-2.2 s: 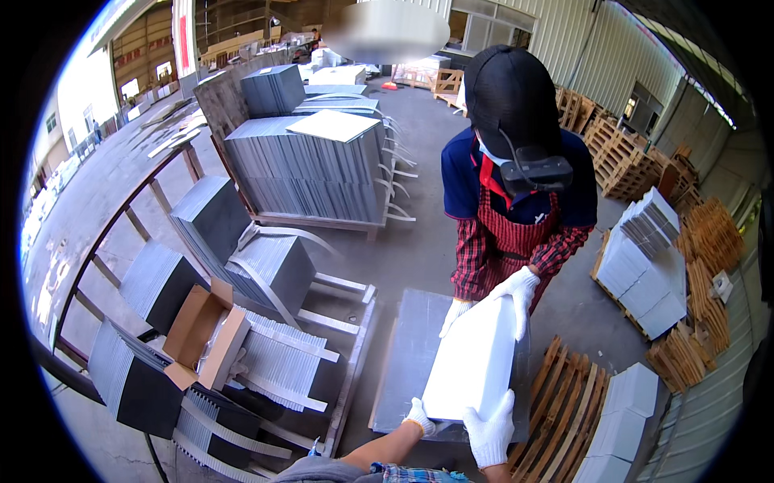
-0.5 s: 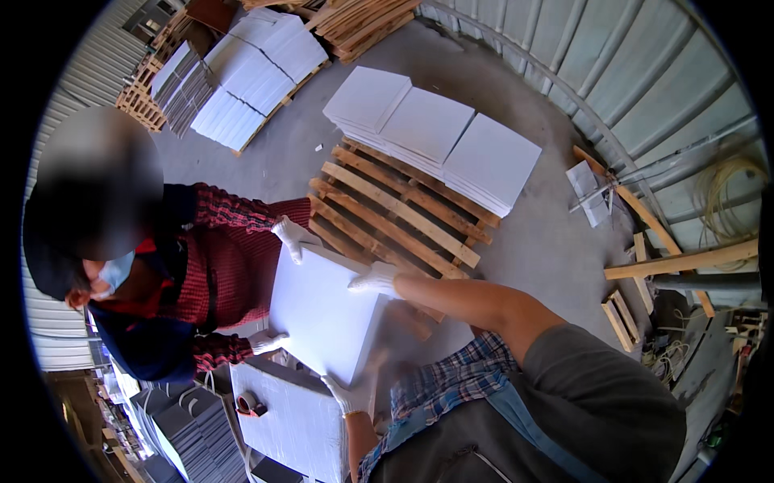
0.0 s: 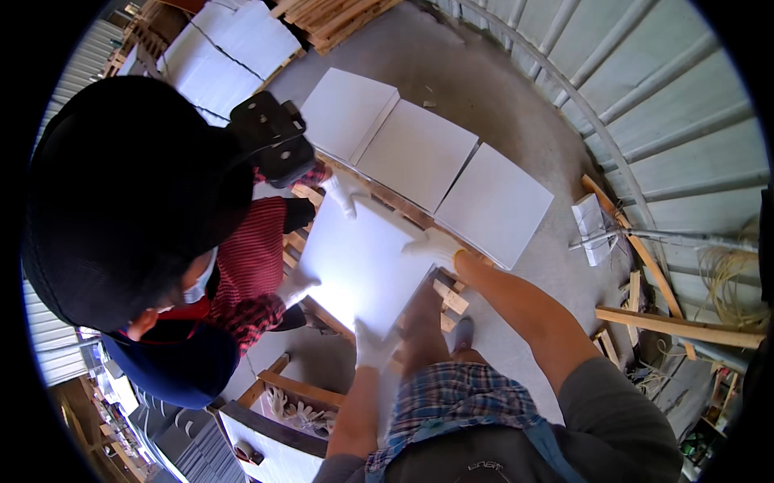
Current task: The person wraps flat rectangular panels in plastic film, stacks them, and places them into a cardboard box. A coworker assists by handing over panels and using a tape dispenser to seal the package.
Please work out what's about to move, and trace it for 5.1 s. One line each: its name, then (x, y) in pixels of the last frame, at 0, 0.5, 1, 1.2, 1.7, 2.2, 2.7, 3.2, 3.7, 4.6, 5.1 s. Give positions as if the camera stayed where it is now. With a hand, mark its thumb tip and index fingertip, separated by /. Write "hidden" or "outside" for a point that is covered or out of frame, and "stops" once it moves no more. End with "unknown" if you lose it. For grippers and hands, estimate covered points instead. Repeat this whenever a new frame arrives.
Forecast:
flat white cardboard box: (363, 261) (395, 193) (394, 187) (398, 174) (409, 165) (413, 144) stops
left hand: (392, 330)/(363, 315) (386, 234)/(406, 235) (399, 220)/(398, 224) (423, 215)/(405, 210) (425, 215)/(422, 216) (412, 285)/(407, 285) (403, 406)/(405, 407) (428, 449)/(433, 446) outside/(388, 476) (351, 453)/(351, 450) (234, 384)/(243, 368)
right hand: (402, 252)/(412, 243) (440, 163)/(449, 158) (445, 179)/(455, 177) (451, 163)/(458, 166) (460, 158)/(466, 165) (477, 286)/(475, 289) (418, 318)/(423, 313) (378, 414)/(386, 399) (368, 456)/(375, 436) (355, 455)/(355, 448) (253, 362)/(264, 362)

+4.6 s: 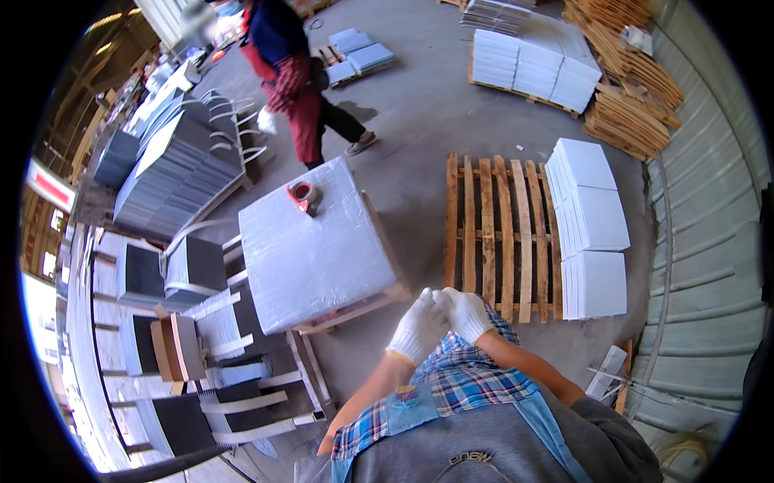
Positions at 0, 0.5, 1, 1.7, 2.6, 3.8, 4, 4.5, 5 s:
white knit work glove: hidden hidden hidden hidden (447, 6) outside outside outside outside
left hand: (423, 298)/(436, 293) (440, 158)/(460, 162) (469, 68)/(474, 69) (440, 27)/(442, 26) (424, 1)/(427, 7) outside outside outside outside
right hand: (439, 299)/(440, 296) (456, 170)/(451, 181) (462, 73)/(464, 86) (445, 27)/(447, 36) (451, 1)/(453, 6) outside outside outside outside

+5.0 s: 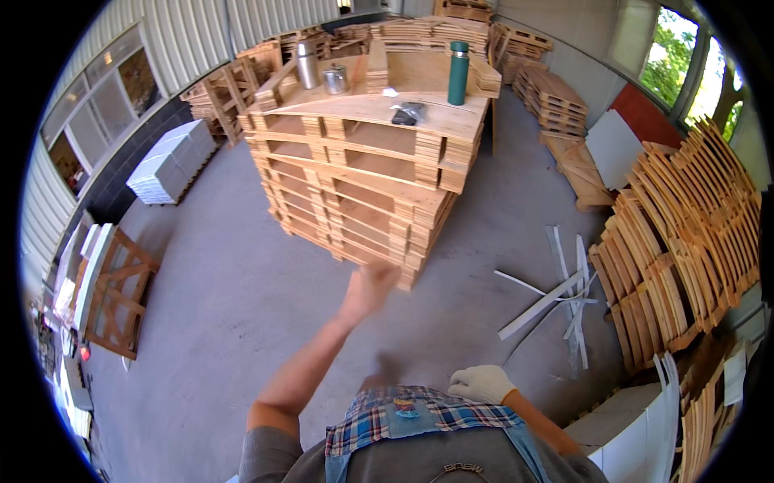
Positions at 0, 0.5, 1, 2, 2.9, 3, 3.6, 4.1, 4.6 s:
white knit work glove: (466, 388) hidden hidden (478, 112) (475, 120) (475, 121) (474, 121) (460, 92) (434, 101)
left hand: (399, 272)/(395, 269) (428, 116)/(422, 112) (426, 115)/(411, 109) (413, 125)/(400, 113) (422, 123)/(406, 110) (421, 123)/(406, 110) (410, 125)/(404, 118) (437, 146)/(451, 158) (431, 153)/(418, 164)
right hand: (452, 391)/(456, 388) (457, 317)/(458, 320) (454, 272)/(455, 278) (452, 113)/(451, 102) (440, 117)/(438, 108) (439, 118)/(437, 109) (437, 119)/(435, 109) (444, 99)/(442, 88) (444, 139)/(450, 127)

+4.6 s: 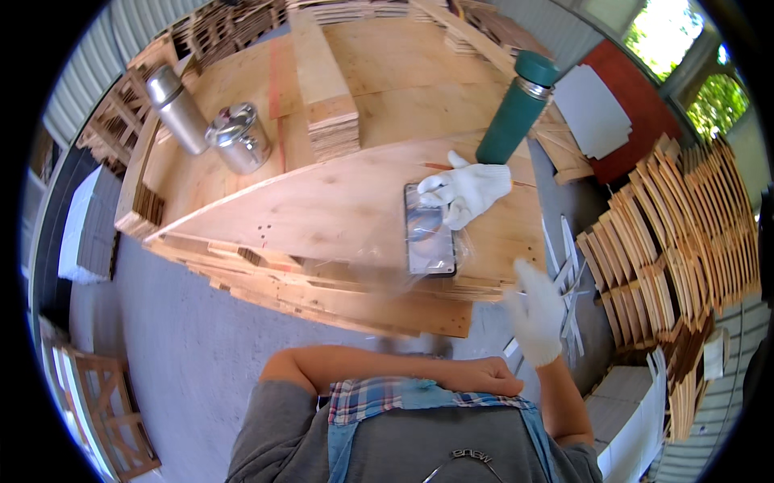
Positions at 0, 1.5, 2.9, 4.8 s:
left hand: (517, 389)/(489, 393) (524, 458)/(518, 456) outside outside
right hand: (505, 296)/(514, 272) (532, 482)/(526, 473) (574, 446)/(572, 441) outside

